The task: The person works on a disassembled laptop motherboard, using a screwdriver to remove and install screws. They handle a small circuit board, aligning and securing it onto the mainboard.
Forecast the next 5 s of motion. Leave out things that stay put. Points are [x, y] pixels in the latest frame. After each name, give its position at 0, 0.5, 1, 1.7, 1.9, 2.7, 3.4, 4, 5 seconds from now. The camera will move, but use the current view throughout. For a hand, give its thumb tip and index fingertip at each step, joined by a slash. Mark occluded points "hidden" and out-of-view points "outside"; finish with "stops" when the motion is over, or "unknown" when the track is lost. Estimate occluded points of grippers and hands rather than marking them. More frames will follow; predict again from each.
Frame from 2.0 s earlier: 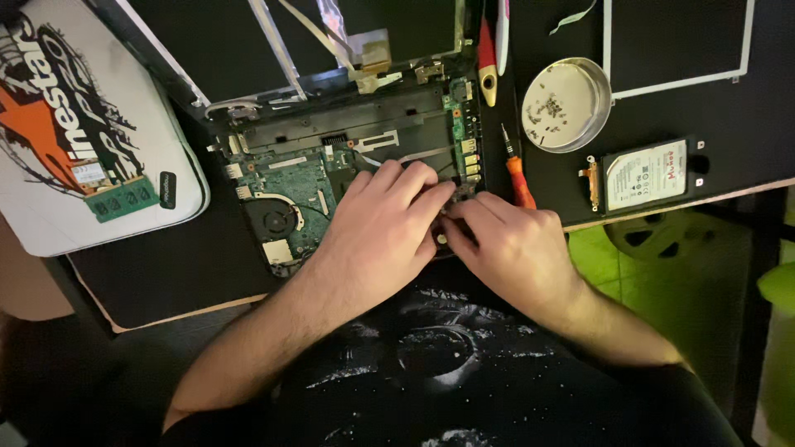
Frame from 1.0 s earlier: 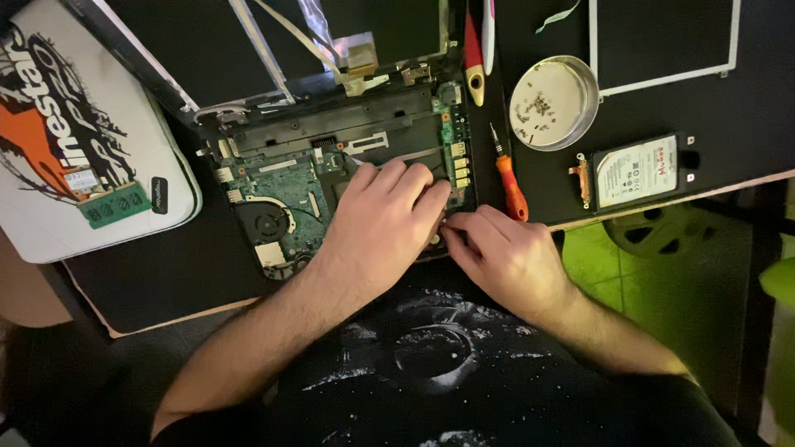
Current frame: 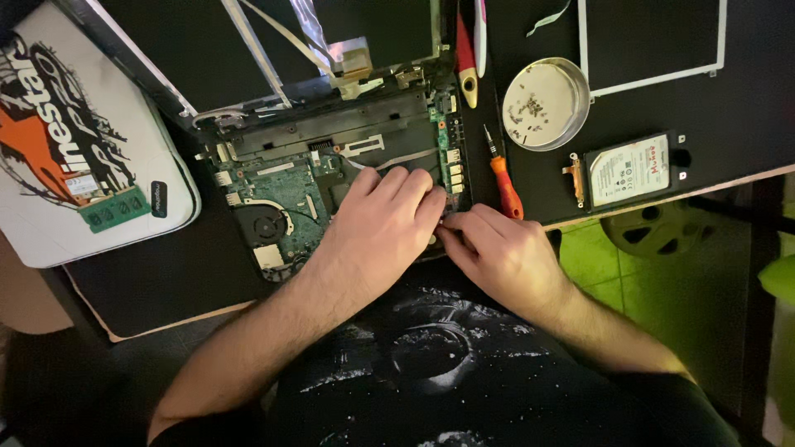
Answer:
left hand: [425, 208]/[426, 205] [432, 201]/[432, 196] [430, 199]/[438, 189] [434, 197]/[442, 184] [430, 193]/[440, 184] [426, 213]/[442, 172] [413, 211]/[414, 198] stops
right hand: [445, 231]/[451, 231] [448, 231]/[451, 230] [452, 228]/[462, 237] [449, 233]/[456, 235] [455, 234]/[457, 218] [470, 229]/[470, 213] [462, 222]/[458, 209] [460, 226]/[454, 206] [460, 233]/[454, 208]

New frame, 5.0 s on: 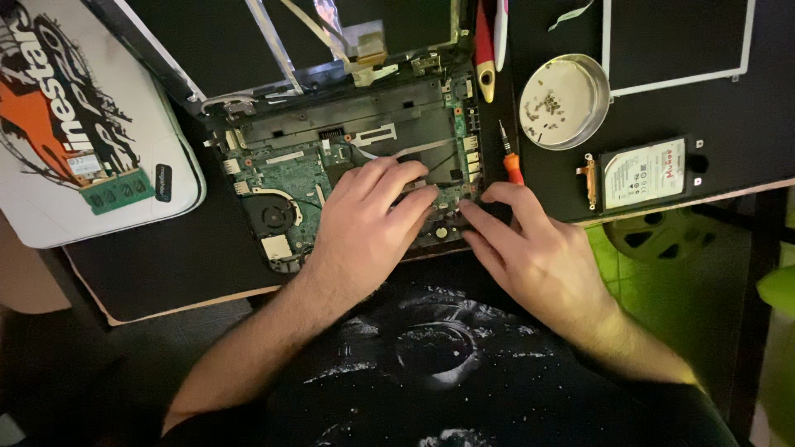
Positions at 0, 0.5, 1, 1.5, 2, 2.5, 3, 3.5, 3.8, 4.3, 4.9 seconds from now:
orange-handled screwdriver: [512, 165] [512, 165] [516, 175] [552, 199] [550, 222] [535, 216] [537, 214] [537, 211] [537, 212] [541, 214] [636, 127]
left hand: [427, 200]/[428, 193] [429, 201]/[432, 192] [428, 203]/[432, 193] [435, 204]/[438, 188] [440, 199]/[439, 188] [442, 196]/[440, 188] [443, 192]/[440, 188] [445, 189]/[439, 187] [444, 189]/[440, 188] [444, 191]/[441, 187] [440, 196]/[437, 190]
right hand: [470, 230]/[465, 204] [481, 226]/[481, 213] [503, 206]/[528, 187] [544, 203]/[552, 195] [550, 262]/[543, 235] [511, 208]/[527, 229] [511, 204]/[529, 227] [512, 203]/[528, 229] [512, 203]/[529, 229] [507, 202]/[517, 195] [600, 125]/[653, 121]

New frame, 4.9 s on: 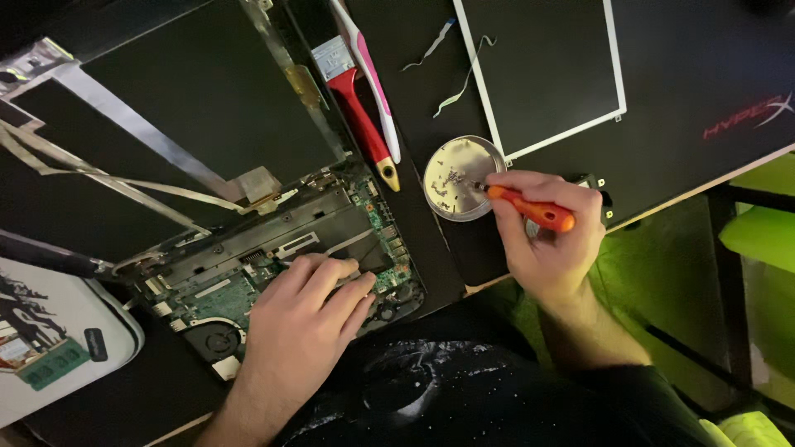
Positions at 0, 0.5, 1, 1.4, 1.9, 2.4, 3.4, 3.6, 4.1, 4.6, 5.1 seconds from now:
orange-handled screwdriver: [522, 205] [508, 199] [524, 202] [471, 267] [437, 307] [433, 304] [430, 309] [430, 310] [437, 311] stops
left hand: [370, 286]/[365, 282] [368, 285]/[363, 284] [367, 287]/[364, 284] [358, 285]/[360, 289] [358, 298]/[359, 289] [363, 293]/[358, 290] [367, 294]/[357, 291] [368, 294]/[358, 289] [370, 296]/[357, 288] [370, 295]/[359, 289] [352, 297]/[359, 290]
right hand: [496, 197]/[536, 195] [486, 192]/[523, 194] [501, 194]/[538, 191] [459, 267]/[486, 253] [418, 313]/[449, 295] [412, 305]/[442, 293] [406, 307]/[437, 297] [407, 308]/[438, 300] [409, 314]/[442, 313] [409, 320]/[441, 312] [414, 319]/[450, 309]

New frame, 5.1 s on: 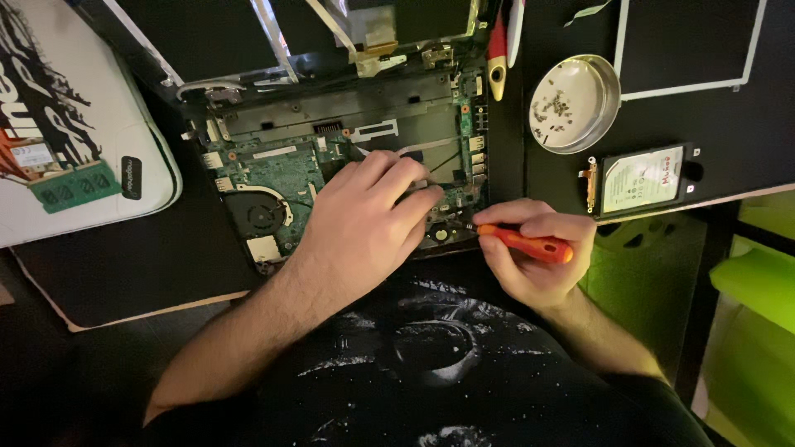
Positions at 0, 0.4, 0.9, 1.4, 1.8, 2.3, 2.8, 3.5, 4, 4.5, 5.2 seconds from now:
orange-handled screwdriver: [515, 240] [512, 237] [526, 235] [532, 236] [529, 235] [524, 236] [518, 232] stops
left hand: [418, 205]/[431, 197] [423, 201]/[429, 198] [433, 217]/[432, 191] [427, 199]/[431, 214] [432, 199]/[428, 216] [427, 189]/[425, 207] [430, 195]/[425, 205] stops
right hand: [484, 238]/[534, 232] [481, 236]/[529, 226] [496, 233]/[548, 223] [502, 233]/[554, 226] [500, 234]/[551, 225] [495, 235]/[544, 224] [490, 230]/[538, 220] [482, 228]/[532, 221] stops

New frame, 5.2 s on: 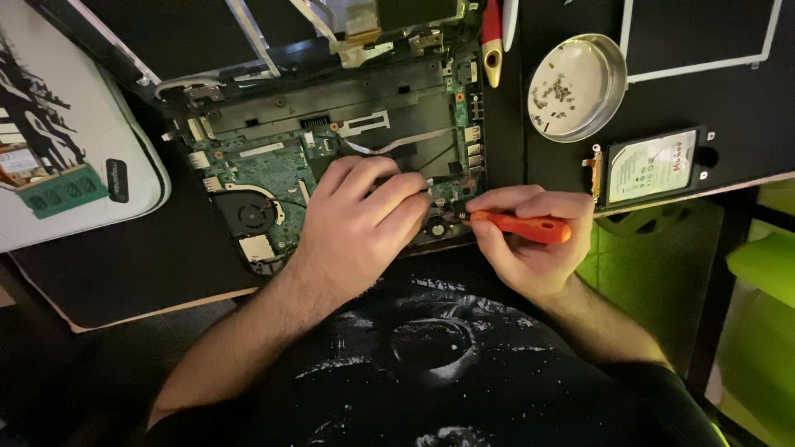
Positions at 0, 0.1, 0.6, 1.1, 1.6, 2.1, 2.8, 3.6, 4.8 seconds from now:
orange-handled screwdriver: [511, 223] [507, 220] [503, 205] [503, 200] [503, 194] [500, 195] [507, 198] [500, 210] [500, 207]
right hand: [476, 221]/[528, 212] [473, 215]/[525, 206] [463, 201]/[515, 191] [461, 194]/[513, 184] [461, 190]/[515, 178] [456, 189]/[515, 180] [462, 193]/[517, 184] [457, 206]/[511, 195] [456, 202]/[510, 193]

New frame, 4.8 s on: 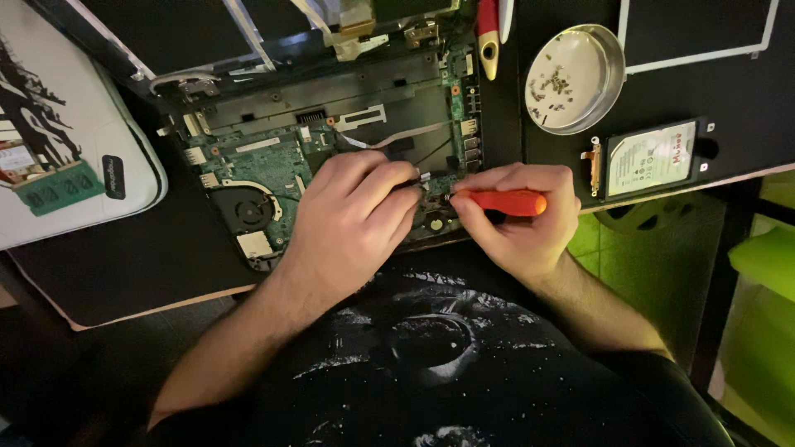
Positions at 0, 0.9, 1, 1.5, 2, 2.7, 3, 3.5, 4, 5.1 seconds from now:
orange-handled screwdriver: [498, 201] [471, 228] [477, 227] [506, 208] [503, 211] [501, 214] [497, 212] [497, 210] [499, 208] [504, 209]
right hand: [454, 196]/[508, 186] [429, 218]/[474, 227] [435, 222]/[478, 231] [468, 206]/[527, 192] [471, 210]/[522, 199] [464, 215]/[517, 200] [461, 214]/[511, 198] [462, 210]/[510, 195] [464, 211]/[512, 193] [470, 209]/[522, 197]

